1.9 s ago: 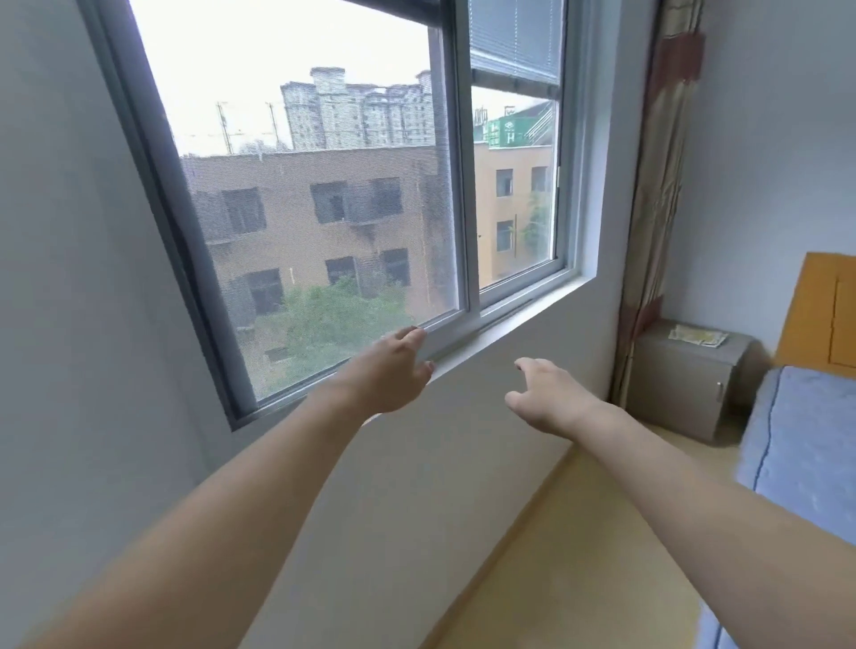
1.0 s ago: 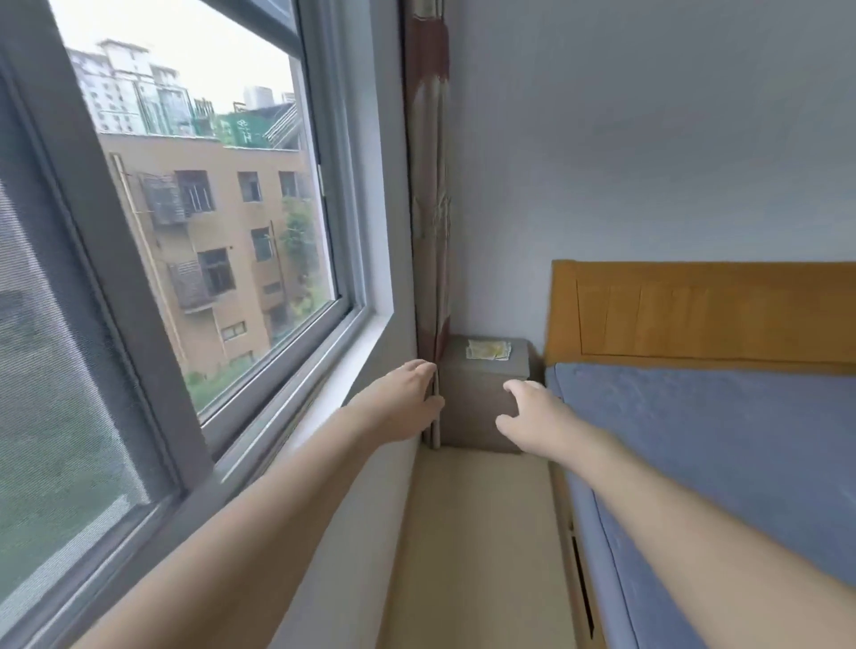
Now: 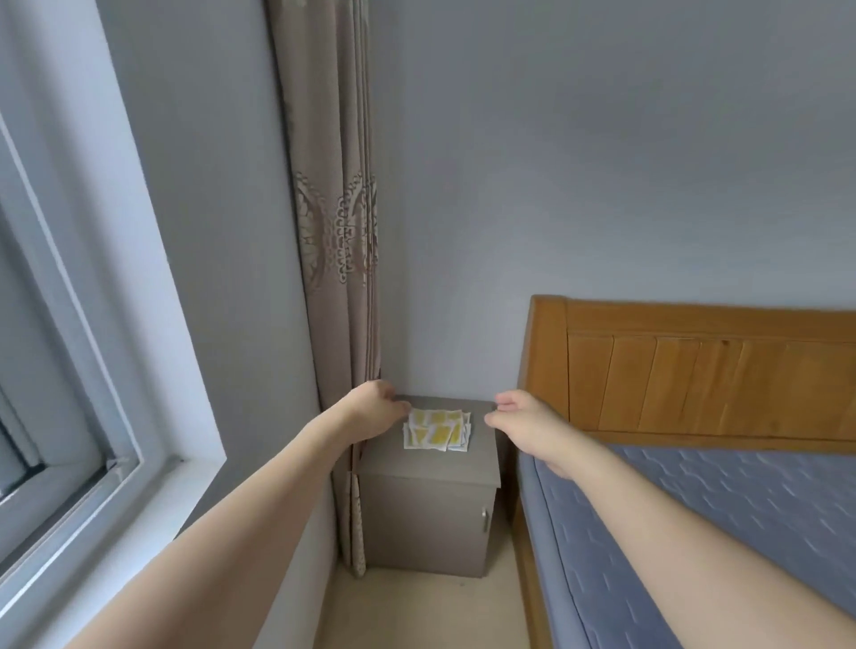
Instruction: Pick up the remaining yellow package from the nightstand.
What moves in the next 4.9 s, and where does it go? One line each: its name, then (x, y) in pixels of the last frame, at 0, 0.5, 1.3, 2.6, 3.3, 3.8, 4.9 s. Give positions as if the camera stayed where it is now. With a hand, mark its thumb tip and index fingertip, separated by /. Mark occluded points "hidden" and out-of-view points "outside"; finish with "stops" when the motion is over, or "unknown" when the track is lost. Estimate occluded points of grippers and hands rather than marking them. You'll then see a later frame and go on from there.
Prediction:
yellow patterned packet: hidden (453, 361) (437, 409) (444, 368) (582, 311) outside hidden
yellow patterned packet: hidden (455, 376) (439, 431) (468, 380) (619, 320) outside hidden
left hand: (408, 405)/(397, 398) (418, 353)/(410, 357) (438, 405)/(427, 401) (444, 363)/(445, 361) (577, 295)/(580, 292) (846, 374)/(840, 368) unknown
right hand: (487, 418)/(492, 396) (481, 356)/(480, 358) (440, 426)/(445, 431) (473, 375)/(472, 379) (630, 326)/(630, 320) outside unknown

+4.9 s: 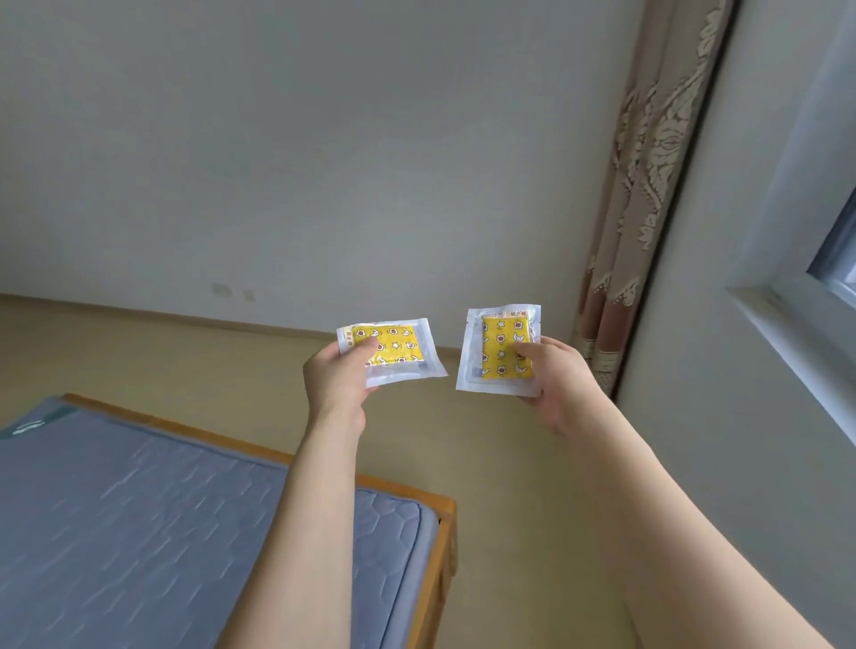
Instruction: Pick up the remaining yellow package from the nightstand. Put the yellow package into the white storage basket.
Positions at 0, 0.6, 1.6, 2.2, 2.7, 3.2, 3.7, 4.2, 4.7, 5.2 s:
yellow patterned packet: (391, 348) (474, 236) (330, 181) (262, 165) (165, 183) (88, 188) outside outside outside outside
yellow patterned packet: (502, 349) (536, 246) (371, 179) (293, 165) (199, 179) (122, 181) (16, 194) outside outside outside
left hand: (379, 343)/(374, 337) (468, 232)/(465, 227) (326, 180)/(323, 177) (258, 163)/(254, 161) (160, 181)/(155, 180) (83, 187)/(79, 185) outside outside outside outside
right hand: (516, 351)/(508, 339) (544, 245)/(542, 239) (375, 178)/(371, 174) (297, 166)/(293, 162) (201, 178)/(198, 175) (125, 180)/(121, 177) (19, 193)/(14, 191) outside outside outside

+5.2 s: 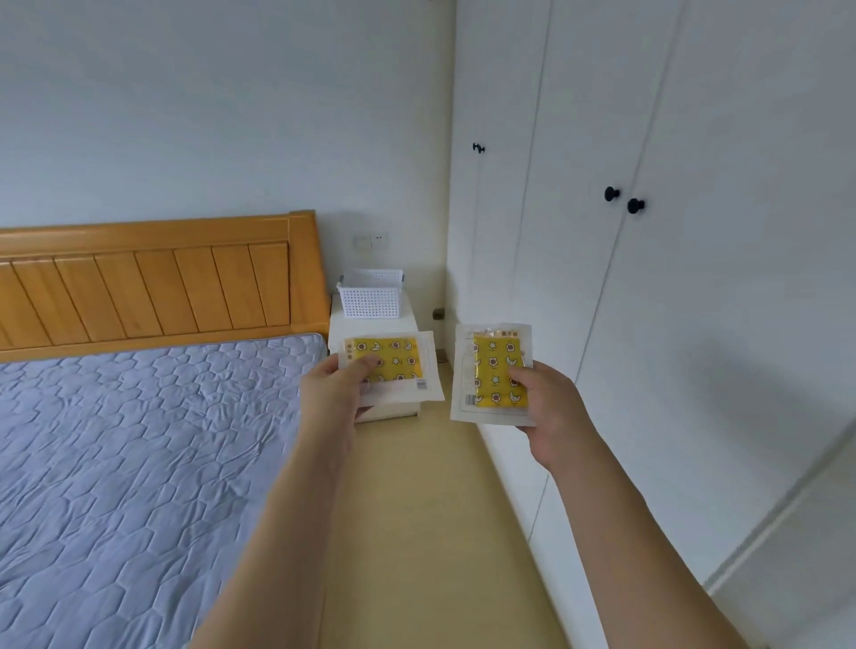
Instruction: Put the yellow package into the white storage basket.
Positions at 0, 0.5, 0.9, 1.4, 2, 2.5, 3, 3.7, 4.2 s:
yellow patterned packet: (388, 365) (372, 246) (374, 202) (357, 195) (360, 227) (363, 295) (365, 296) (362, 286) (358, 243)
yellow patterned packet: (495, 373) (428, 253) (419, 206) (393, 203) (388, 240) (379, 301) (378, 306) (376, 288) (370, 245)
left hand: (377, 359)/(374, 352) (364, 252)/(360, 247) (361, 208)/(359, 203) (350, 200)/(351, 198) (362, 230)/(363, 230) (363, 290)/(368, 292) (359, 294)/(366, 291) (360, 288)/(364, 285) (342, 230)/(337, 229)
right hand: (510, 373)/(498, 363) (440, 260)/(433, 254) (426, 216)/(420, 211) (400, 209)/(398, 207) (394, 245)/(391, 243) (385, 298)/(387, 299) (384, 303)/(385, 305) (381, 284)/(384, 286) (356, 232)/(355, 231)

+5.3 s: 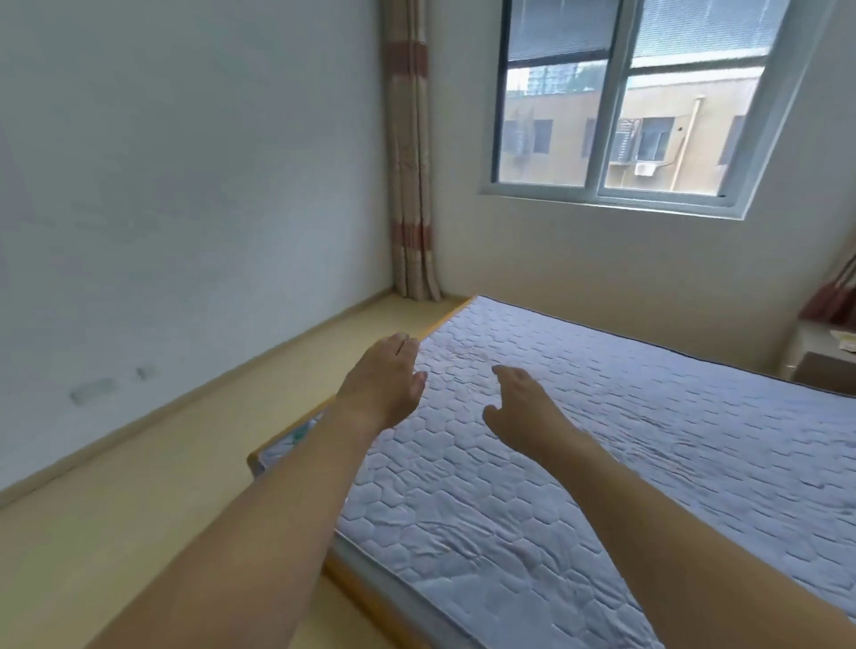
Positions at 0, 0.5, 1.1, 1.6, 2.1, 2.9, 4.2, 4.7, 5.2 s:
left hand: (422, 367)/(412, 334) (201, 303)/(194, 285) (96, 240)/(91, 228) (124, 204)/(125, 195) (189, 182)/(192, 175) (293, 177)/(298, 173) (445, 165)/(452, 161) (500, 162)/(506, 159) (554, 162)/(562, 161)
right hand: (490, 406)/(496, 364) (273, 321)/(278, 298) (164, 253)/(168, 238) (169, 217)/(175, 206) (218, 193)/(224, 185) (306, 187)/(315, 182) (448, 170)/(457, 167) (502, 169)/(511, 167) (550, 170)/(560, 168)

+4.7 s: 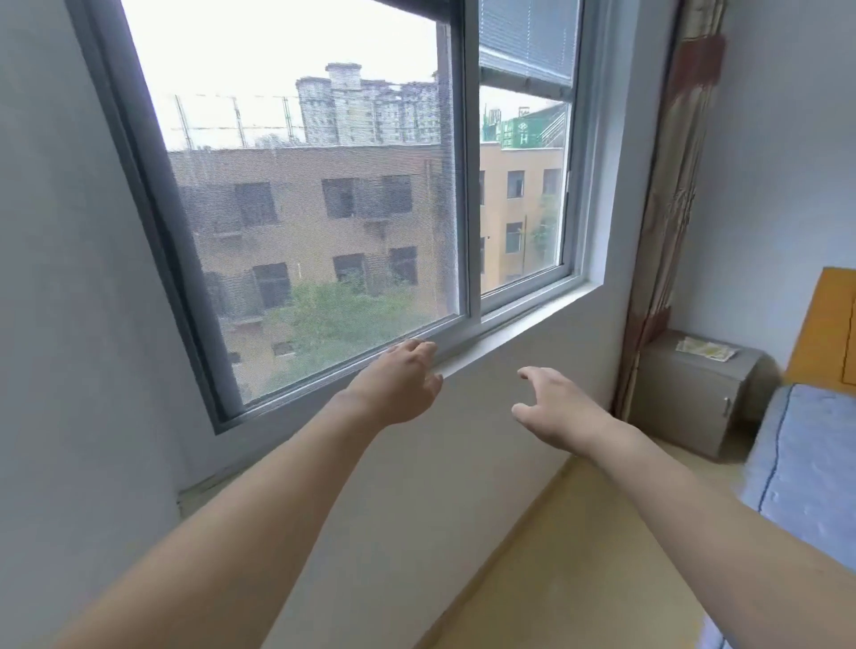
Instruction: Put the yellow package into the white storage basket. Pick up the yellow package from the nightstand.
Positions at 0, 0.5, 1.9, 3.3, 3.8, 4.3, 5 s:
yellow patterned packet: hidden hidden hidden (715, 344) (714, 350) (709, 344) (745, 269)
yellow patterned packet: hidden hidden hidden (721, 336) (719, 347) (719, 342) (772, 285)
left hand: (439, 373)/(433, 343) (516, 292)/(518, 282) (670, 265)/(670, 265) (715, 342)/(703, 343) (714, 349)/(704, 347) (706, 343)/(704, 344) (744, 269)/(743, 269)
right hand: (520, 405)/(521, 371) (563, 318)/(574, 302) (699, 267)/(711, 262) (729, 336)/(730, 335) (722, 349)/(723, 349) (729, 345)/(727, 341) (778, 282)/(780, 287)

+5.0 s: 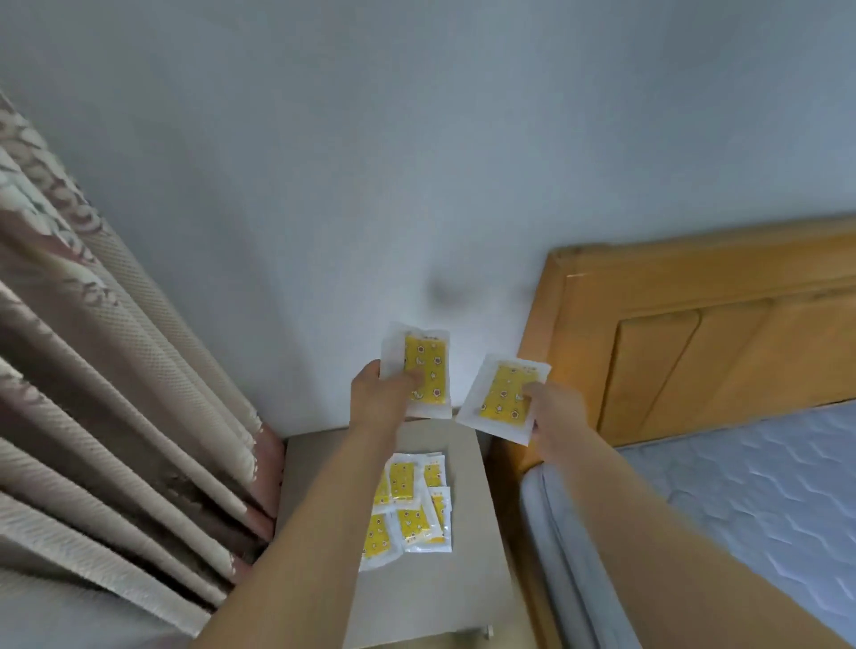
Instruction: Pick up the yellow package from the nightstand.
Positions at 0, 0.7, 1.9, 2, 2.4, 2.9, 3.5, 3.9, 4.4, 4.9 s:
yellow patterned packet: (421, 371) outside hidden hidden hidden hidden hidden hidden hidden hidden
yellow patterned packet: (506, 396) outside hidden hidden hidden hidden hidden hidden hidden hidden
left hand: (420, 376)/(414, 369) outside unknown
right hand: (523, 389)/(524, 391) outside unknown

